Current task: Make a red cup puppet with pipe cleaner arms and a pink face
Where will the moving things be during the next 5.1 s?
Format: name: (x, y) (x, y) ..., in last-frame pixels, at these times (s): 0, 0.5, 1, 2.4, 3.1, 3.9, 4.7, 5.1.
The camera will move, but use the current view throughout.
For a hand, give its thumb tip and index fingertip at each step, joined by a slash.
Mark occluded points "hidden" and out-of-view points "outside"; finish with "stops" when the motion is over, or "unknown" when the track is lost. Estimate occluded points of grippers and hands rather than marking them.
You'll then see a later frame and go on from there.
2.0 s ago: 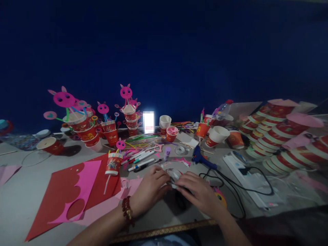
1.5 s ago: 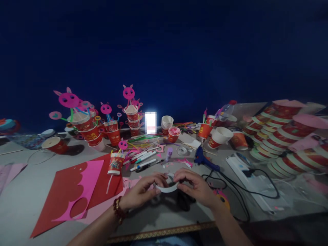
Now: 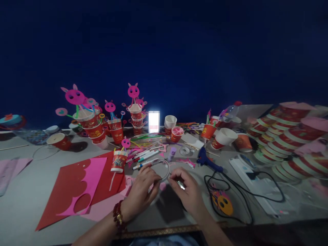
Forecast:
white tape roll: (159, 170) (157, 172) (156, 172) (151, 174) (147, 168) stops
left hand: (157, 181)/(162, 183) (156, 179)/(158, 182) (157, 179)/(157, 182) (151, 171)/(153, 176) (156, 195)/(161, 190) (160, 199)/(163, 189) (152, 185)/(156, 182) (145, 175)/(148, 176)
right hand: (171, 178)/(171, 181) (165, 182)/(166, 180) (164, 182)/(163, 185) (168, 181)/(166, 185) (165, 183)/(165, 187) (165, 183)/(163, 186) (174, 185)/(166, 181) (165, 189)/(158, 187)

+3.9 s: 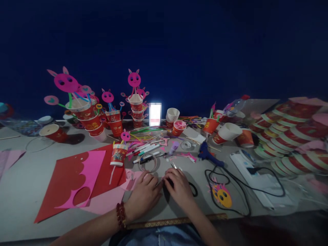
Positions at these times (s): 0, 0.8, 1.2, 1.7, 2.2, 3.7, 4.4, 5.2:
white tape roll: (149, 163) (149, 163) (148, 162) (151, 165) (152, 165) (141, 160) stops
left hand: (161, 192)/(164, 182) (153, 179)/(157, 177) (146, 169)/(149, 170) (151, 171)/(155, 170) (153, 176)/(158, 171) (142, 164)/(145, 161) (147, 187)/(153, 183) (147, 188)/(153, 182)
right hand: (166, 177)/(164, 180) (175, 179)/(167, 176) (166, 183)/(159, 181) (162, 171)/(158, 166) (161, 171)/(161, 172) (162, 173)/(162, 176) (156, 176)/(156, 180) (156, 178)/(154, 179)

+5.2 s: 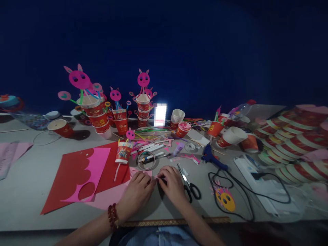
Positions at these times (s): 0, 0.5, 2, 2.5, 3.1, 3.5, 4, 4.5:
small pink paper circle with teal heart: (155, 178) (155, 178) (165, 166) (161, 168) (163, 169) (163, 170) (163, 168) (166, 171)
left hand: (150, 187)/(157, 182) (151, 188)/(156, 182) (165, 166)/(161, 170) (160, 167)/(159, 171) (160, 170)/(162, 174) (161, 170)/(161, 175) (162, 169)/(159, 171) (163, 172)/(161, 175)
right hand: (160, 178)/(158, 179) (161, 178)/(158, 177) (168, 164)/(168, 161) (167, 168)/(164, 168) (166, 170)/(163, 171) (169, 168)/(166, 171) (170, 168)/(167, 165) (168, 167)/(166, 164)

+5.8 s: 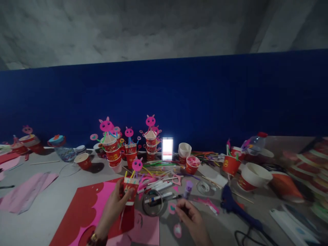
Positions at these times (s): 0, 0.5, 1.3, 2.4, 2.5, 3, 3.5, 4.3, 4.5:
red cup puppet with pink face: (130, 190) (153, 208) (158, 215) (158, 216) (158, 216) (158, 216) (157, 215) (126, 207) (126, 207)
small pink paper circle with teal heart: (172, 208) (184, 202) (176, 191) (175, 190) (175, 190) (176, 190) (175, 193) (142, 191) (141, 190)
left hand: (133, 186)/(128, 178) (154, 208)/(148, 190) (157, 211)/(150, 192) (158, 212)/(149, 191) (158, 213)/(149, 192) (158, 212)/(147, 191) (157, 213)/(149, 191) (127, 203)/(119, 190) (136, 208)/(132, 195)
right hand: (176, 206)/(178, 213) (188, 200)/(189, 206) (181, 190)/(183, 197) (173, 192)/(177, 199) (173, 192)/(178, 199) (173, 193)/(178, 198) (178, 190)/(175, 193) (182, 230)/(179, 231) (173, 228)/(176, 229)

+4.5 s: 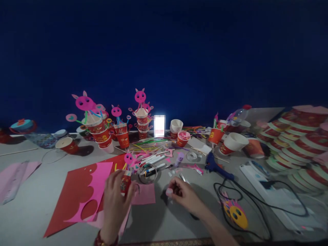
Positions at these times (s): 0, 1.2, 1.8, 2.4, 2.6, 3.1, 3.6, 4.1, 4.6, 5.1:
red cup puppet with pink face: (123, 182) (118, 182) (118, 182) (118, 182) (118, 182) (118, 182) (118, 182) (118, 183) (138, 186) (159, 195)
small pink paper circle with teal heart: (136, 167) (132, 165) (132, 165) (132, 165) (132, 165) (132, 165) (132, 165) (132, 165) (159, 171) (184, 181)
small pink paper circle with teal heart: (169, 192) (162, 193) (162, 193) (159, 192) (159, 192) (164, 189) (159, 189) (161, 191) (165, 173) (157, 167)
left hand: (133, 182)/(127, 172) (160, 195)/(163, 197) (159, 195)/(163, 199) (154, 191)/(155, 197) (155, 189)/(155, 195) (154, 191)/(155, 189) (157, 189)/(156, 193) (118, 177)/(108, 168) (140, 189)/(126, 170) (164, 201)/(151, 175)
right hand: (167, 191)/(170, 191) (168, 192)/(164, 194) (168, 194)/(163, 195) (178, 178)/(181, 186) (177, 184)/(172, 179) (167, 190)/(170, 191) (161, 188)/(164, 192) (163, 186)/(167, 191) (169, 169)/(172, 173) (160, 161)/(161, 163)

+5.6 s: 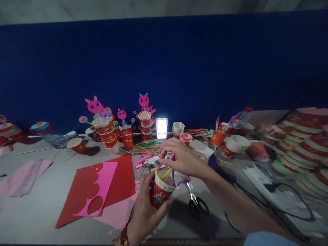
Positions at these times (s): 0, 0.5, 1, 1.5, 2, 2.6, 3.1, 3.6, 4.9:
red cup puppet with pink face: (161, 191) (162, 192) (162, 192) (166, 196) (167, 197) (167, 200) stops
small pink paper circle with teal heart: (186, 180) (186, 180) (186, 181) (191, 190) (193, 193) (193, 196) stops
small pink paper circle with teal heart: (158, 164) (158, 164) (158, 164) (162, 168) (162, 170) stops
left hand: (166, 197)/(154, 171) (167, 198)/(154, 172) (166, 198)/(154, 173) (168, 204)/(158, 176) (168, 207)/(160, 178) stops
right hand: (160, 160)/(163, 160) (158, 164)/(163, 160) (159, 164)/(161, 156) (162, 173)/(164, 169) (165, 177)/(165, 172) (166, 176)/(166, 173) (167, 177)/(166, 173) (166, 178)/(166, 172) (166, 171)/(167, 173)

